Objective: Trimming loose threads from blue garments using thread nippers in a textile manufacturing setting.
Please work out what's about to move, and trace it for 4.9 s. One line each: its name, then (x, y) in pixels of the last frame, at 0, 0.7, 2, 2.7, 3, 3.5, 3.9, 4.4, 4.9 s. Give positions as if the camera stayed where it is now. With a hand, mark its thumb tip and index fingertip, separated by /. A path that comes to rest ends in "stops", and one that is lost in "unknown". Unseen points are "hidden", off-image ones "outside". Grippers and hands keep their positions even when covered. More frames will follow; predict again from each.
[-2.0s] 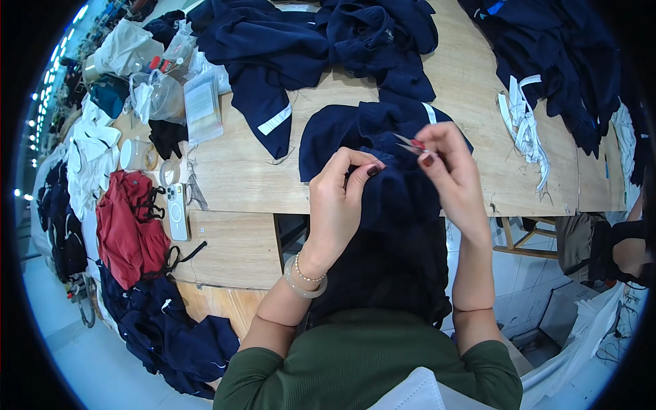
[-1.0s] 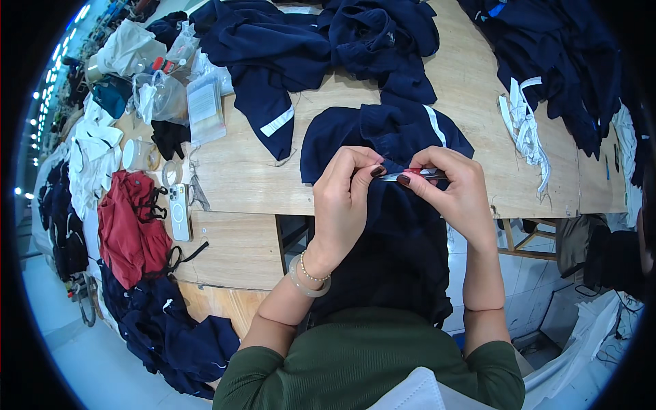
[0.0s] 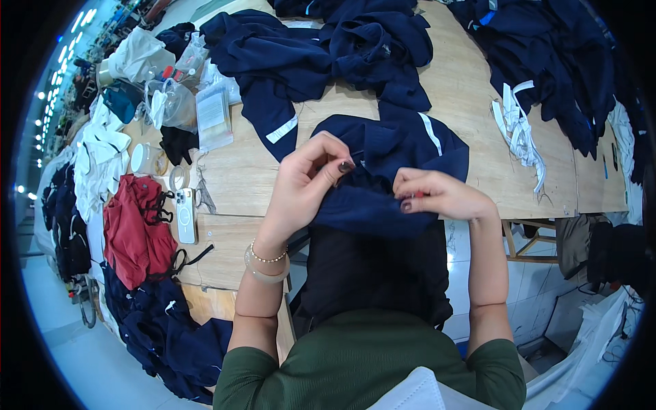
navy blue shorts with white stripe: (390, 174) (386, 181) (397, 201) (389, 198) (385, 198) (389, 197) (382, 205) (378, 200) (378, 200)
red-handled thread nippers: (418, 194) hidden (463, 129) (437, 134) (399, 158) (467, 138) (428, 154) (405, 171) (404, 163)
left hand: (344, 159)/(344, 155) (142, 154)/(155, 124) (397, 169)/(395, 160) (370, 137)/(368, 137) (374, 133)/(373, 132) (376, 163)/(368, 149) (370, 173)/(376, 153) (374, 157)/(378, 139) (374, 154)/(376, 138)
right hand: (408, 202)/(402, 201) (611, 87)/(597, 77) (453, 127)/(447, 135) (423, 139)/(420, 141) (391, 161)/(393, 151) (447, 140)/(445, 138) (430, 161)/(432, 149) (401, 177)/(409, 164) (397, 167)/(403, 158)

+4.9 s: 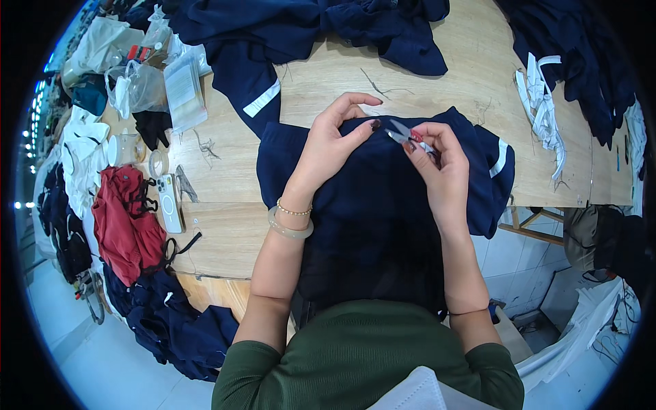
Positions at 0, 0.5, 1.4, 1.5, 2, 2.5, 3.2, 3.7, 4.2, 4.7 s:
navy blue shorts with white stripe: (381, 184) (396, 180) (383, 178) (380, 181) (384, 183) (384, 181) (383, 181) (383, 182) (382, 183) (387, 178)
red-handled thread nippers: (414, 139) (413, 130) (423, 136) (420, 139) (419, 143) (406, 134) (396, 137) (394, 135) (414, 146) (438, 126)
left hand: (376, 127)/(378, 106) (384, 149)/(383, 126) (352, 117)/(355, 116) (333, 110)/(336, 108) (367, 146)/(366, 136) (364, 136)/(366, 132) (364, 136)/(365, 133) (351, 126)/(356, 120) (364, 139)/(364, 132) (381, 156)/(378, 92)
right hand: (405, 145)/(412, 133) (414, 139)/(417, 129) (406, 142)/(412, 132) (404, 146)/(409, 139) (406, 148)/(412, 142) (407, 138)/(418, 129) (396, 142)/(407, 134) (395, 142)/(404, 134) (407, 150)/(411, 135) (424, 137)/(434, 116)

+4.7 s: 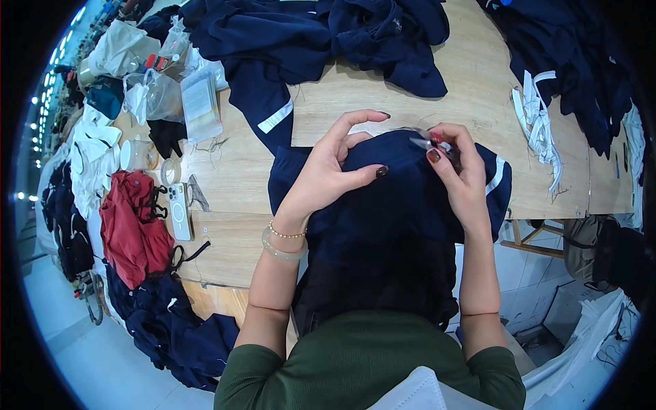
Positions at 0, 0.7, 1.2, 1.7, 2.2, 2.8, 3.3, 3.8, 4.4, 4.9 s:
red-handled thread nippers: (436, 145) (431, 155) (427, 162) (426, 161) (425, 161) (410, 159) (427, 155) (429, 159) (435, 156) (423, 162)

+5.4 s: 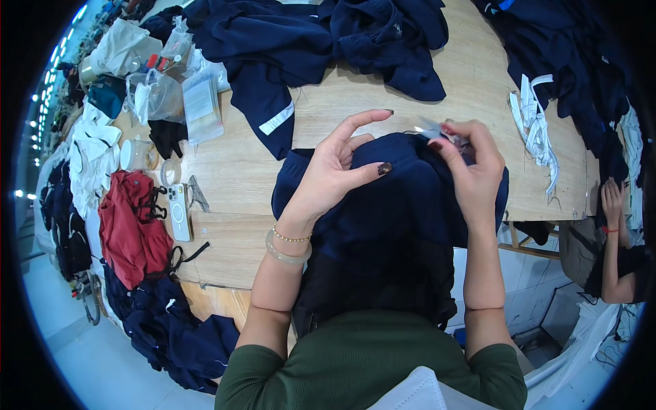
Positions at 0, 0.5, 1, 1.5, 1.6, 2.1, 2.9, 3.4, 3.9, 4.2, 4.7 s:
red-handled thread nippers: (443, 135) (407, 132) (446, 142) (447, 154) (446, 160) (444, 159) (436, 159) (434, 158) (440, 155) (438, 154) (448, 152)
left hand: (386, 170)/(382, 111) (378, 161)/(386, 116) (396, 177)/(389, 119) (400, 163)/(383, 105) (399, 160)/(381, 104) (399, 164)/(384, 108) (399, 164)/(387, 109) (403, 166)/(393, 112) (391, 192)/(386, 104) (386, 199)/(389, 116) (385, 193)/(389, 111)
right hand: (424, 151)/(441, 137) (407, 124)/(426, 112) (420, 152)/(420, 151) (440, 160)/(452, 153) (438, 167)/(455, 160) (434, 167)/(452, 158) (430, 167)/(449, 159) (425, 169)/(446, 158) (413, 168)/(411, 141) (416, 152)/(414, 145) (419, 157)/(433, 141)

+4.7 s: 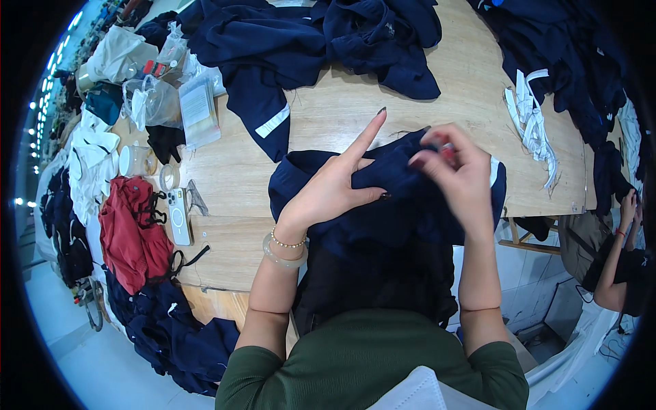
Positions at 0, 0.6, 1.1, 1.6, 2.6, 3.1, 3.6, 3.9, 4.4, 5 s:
red-handled thread nippers: (445, 150) (454, 126) (430, 132) (443, 146) (510, 124) (408, 186) (407, 184) (463, 144) (417, 135) (415, 132)
left hand: (382, 193)/(385, 110) (383, 193)/(385, 110) (386, 192)/(388, 110) (384, 190)/(388, 109) (387, 193)/(397, 114) (389, 192)/(396, 111) (386, 192)/(393, 111) (387, 193)/(395, 112) (355, 175)/(353, 142) (373, 171)/(369, 160)
right hand: (416, 155)/(430, 139) (432, 135)/(429, 130) (415, 145)/(410, 147) (425, 154)/(422, 144) (484, 127)/(476, 122) (408, 200)/(401, 209) (404, 199)/(399, 211) (445, 155)/(434, 155) (412, 143)/(413, 148) (411, 140)/(413, 145)

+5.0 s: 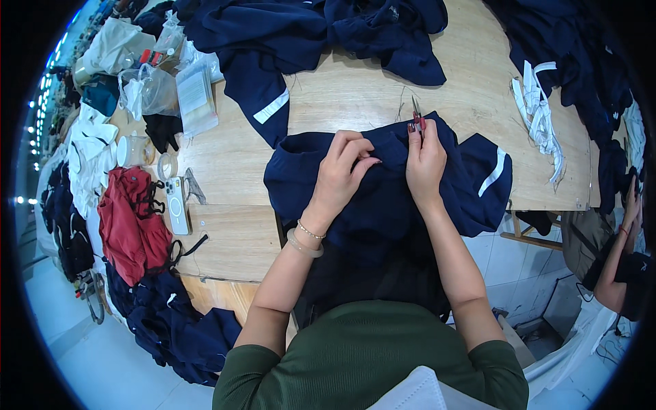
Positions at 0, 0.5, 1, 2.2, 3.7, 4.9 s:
navy blue shorts with white stripe: (383, 187) (385, 185) (383, 185) (382, 187) (382, 187) (386, 163)
red-handled thread nippers: (417, 119) (425, 110) (400, 122) (389, 122) (454, 137) (459, 110)
left hand: (374, 158)/(369, 146) (374, 142)/(372, 140) (358, 115)/(350, 102) (353, 112)/(346, 101) (285, 138)/(296, 124) (303, 121)/(312, 106)
right hand: (413, 127)/(415, 132) (419, 123)/(415, 122) (410, 126)/(406, 110) (398, 123)/(392, 110) (453, 150)/(446, 152) (446, 109)/(419, 95)

